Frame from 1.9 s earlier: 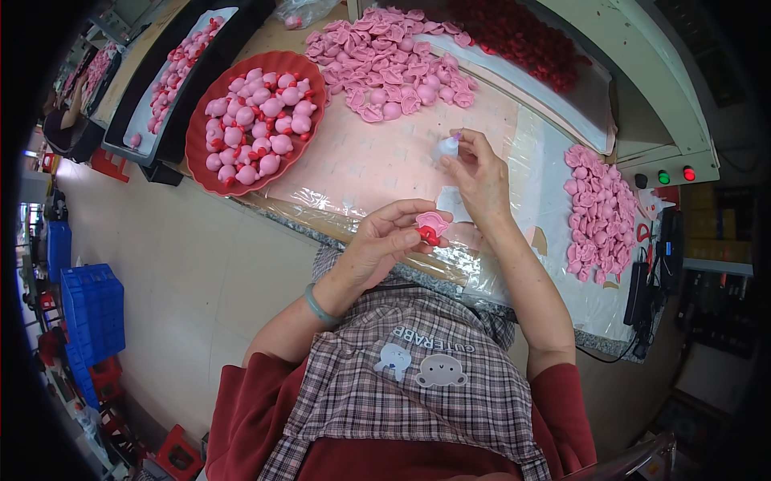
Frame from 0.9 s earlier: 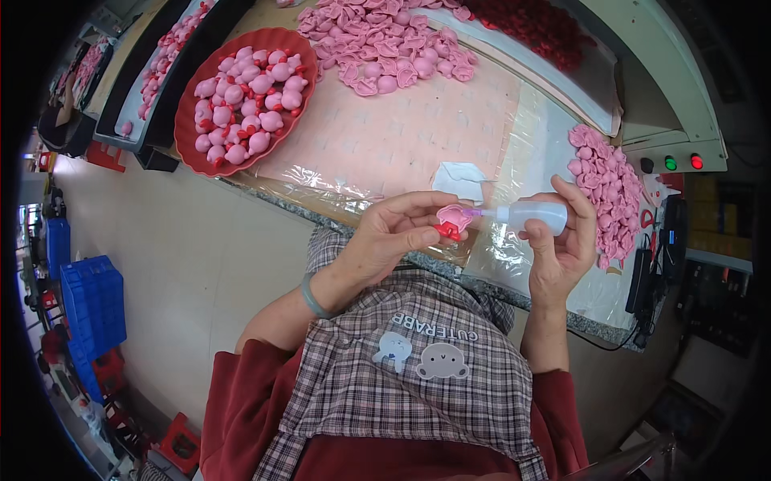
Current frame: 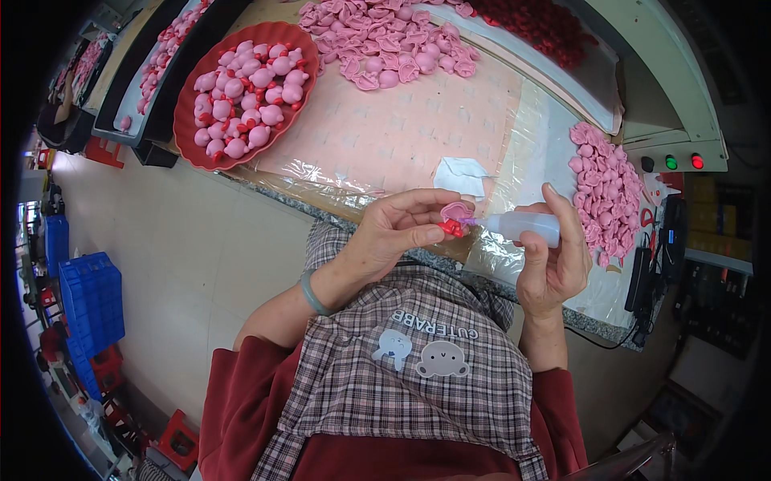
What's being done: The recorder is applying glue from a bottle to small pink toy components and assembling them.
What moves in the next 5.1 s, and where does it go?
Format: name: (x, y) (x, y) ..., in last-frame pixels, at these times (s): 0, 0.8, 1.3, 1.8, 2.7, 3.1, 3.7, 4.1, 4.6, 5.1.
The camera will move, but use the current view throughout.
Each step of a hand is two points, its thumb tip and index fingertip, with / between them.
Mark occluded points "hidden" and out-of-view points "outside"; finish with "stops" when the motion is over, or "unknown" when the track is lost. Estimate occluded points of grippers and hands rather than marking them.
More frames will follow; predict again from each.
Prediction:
right hand: (524, 228)/(546, 183) (516, 229)/(539, 185) (509, 229)/(535, 187) (517, 228)/(538, 186) (520, 225)/(540, 187) (518, 225)/(541, 188) (522, 228)/(546, 192) (516, 233)/(545, 201) (509, 233)/(536, 197) (506, 232)/(540, 197)

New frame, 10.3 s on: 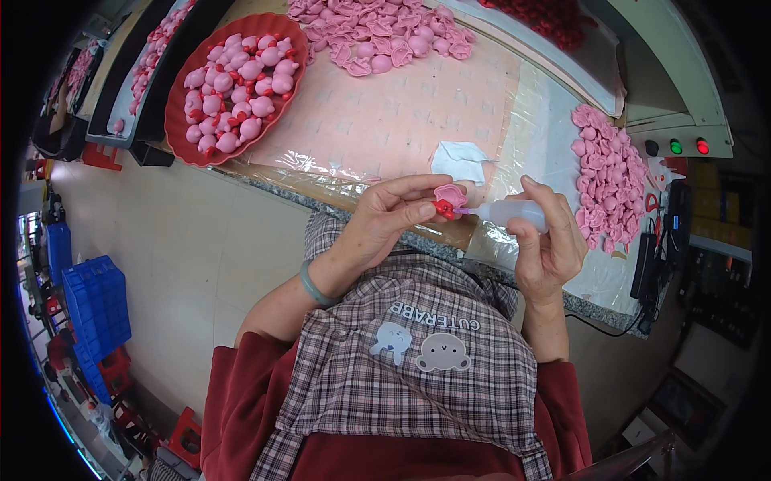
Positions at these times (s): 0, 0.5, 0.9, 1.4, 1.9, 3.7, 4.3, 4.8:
translucent glue bottle with purple nozzle: (514, 214) (512, 216) (530, 164) (454, 110) stops
pink toy half with red feet: (447, 201) (447, 202) (445, 200) (436, 201) hidden (457, 229) (454, 231) (446, 211)
plain pink toy half shell: hidden hidden hidden hidden hidden (471, 222) (463, 225) (458, 205)
right hand: (509, 215)/(527, 176) (506, 217)/(525, 178) (526, 170)/(536, 147) (461, 123)/(465, 99) (581, 190)/(591, 189) (471, 238)/(479, 210) (470, 237)/(469, 217) (450, 229)/(458, 189)

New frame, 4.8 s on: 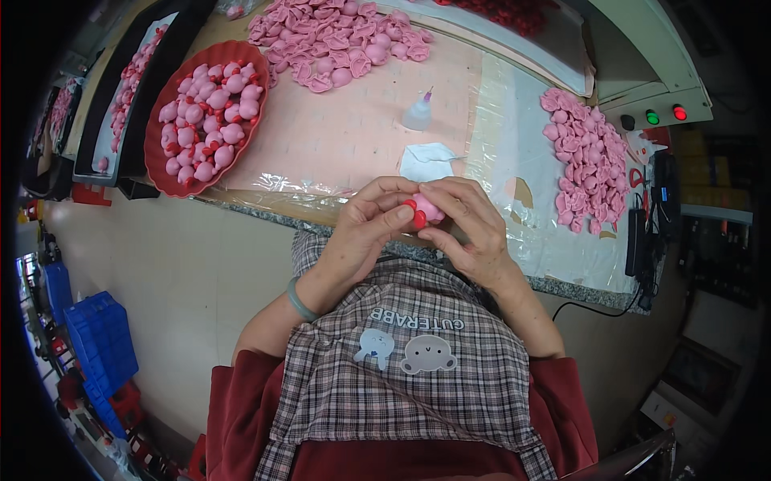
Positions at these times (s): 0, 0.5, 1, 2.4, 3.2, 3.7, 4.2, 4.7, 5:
pink toy half with red feet: (418, 213) (418, 212) (419, 211) (423, 215) (417, 217) (415, 213) (415, 213) (404, 207) (403, 208)
left hand: (409, 208)/(417, 184) (408, 206)/(417, 184) (419, 222)/(419, 183) (408, 219)/(412, 196) (401, 216)/(402, 203) (399, 216)/(397, 204) (399, 214)/(398, 202) (406, 219)/(408, 191) (403, 220)/(407, 193)

